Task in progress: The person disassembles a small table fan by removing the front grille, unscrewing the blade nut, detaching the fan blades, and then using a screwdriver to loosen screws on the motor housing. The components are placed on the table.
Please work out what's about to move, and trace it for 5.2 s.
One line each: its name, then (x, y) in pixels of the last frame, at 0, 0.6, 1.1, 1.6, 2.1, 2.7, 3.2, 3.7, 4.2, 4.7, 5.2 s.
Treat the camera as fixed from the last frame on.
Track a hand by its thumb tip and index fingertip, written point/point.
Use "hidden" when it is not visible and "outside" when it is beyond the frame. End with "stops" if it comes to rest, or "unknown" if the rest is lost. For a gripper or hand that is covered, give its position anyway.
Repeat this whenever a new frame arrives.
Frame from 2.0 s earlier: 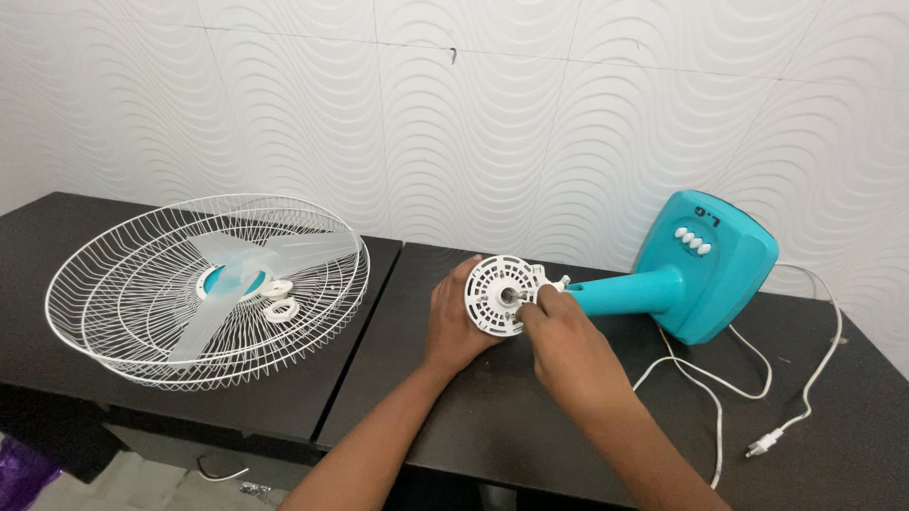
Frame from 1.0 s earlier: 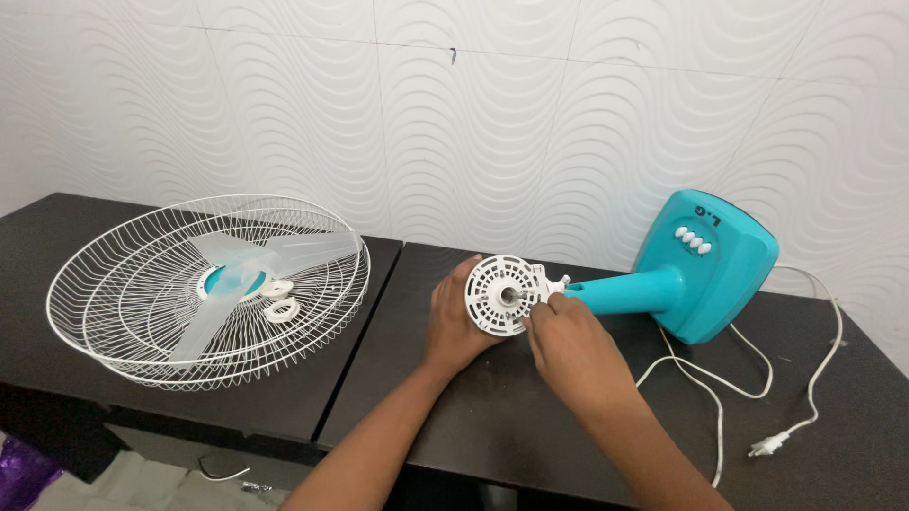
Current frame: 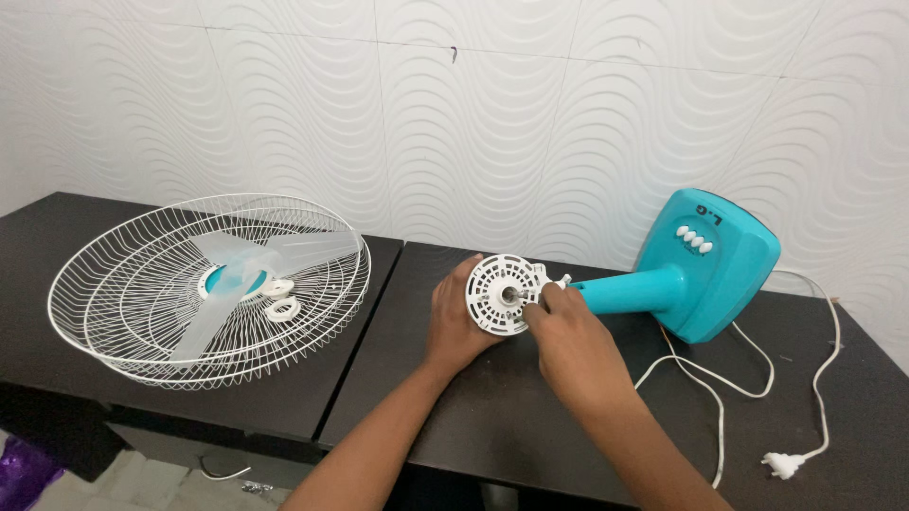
green-handled screwdriver: (525, 324) (529, 325) (529, 324) (530, 323) (521, 323) (523, 323) (526, 323) (530, 323) (542, 332) (528, 334) (522, 334)
right hand: (549, 335)/(533, 320) (531, 334)/(535, 330) (526, 337)/(524, 321) (530, 330)/(539, 330) (521, 329)/(535, 327) (520, 329)/(531, 318) (543, 330)/(532, 320) (533, 331)/(542, 332) (517, 330)/(523, 325) (507, 321)/(516, 308) (510, 331)/(513, 310)

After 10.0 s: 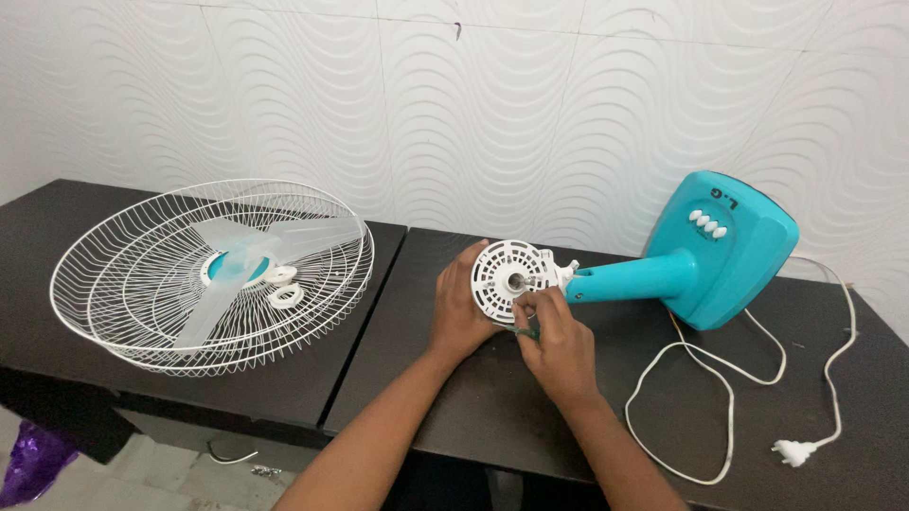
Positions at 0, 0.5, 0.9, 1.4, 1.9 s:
teal table fan body with white motor: (628, 280) (623, 275) (612, 268) (634, 269) (642, 279)
green-handled screwdriver: (527, 328) (606, 331) (794, 348) (749, 353) (517, 350)
small metal screw: (514, 304) (586, 305) (743, 335) (701, 337) (485, 353)
left hand: (528, 308)/(484, 241) (520, 305)/(485, 240) (515, 297)/(465, 226) (505, 297)/(491, 239) (360, 305)/(369, 287)
right hand: (516, 311)/(526, 302) (586, 312)/(588, 310) (752, 334)/(750, 333) (701, 343)/(705, 344) (488, 358)/(491, 357)

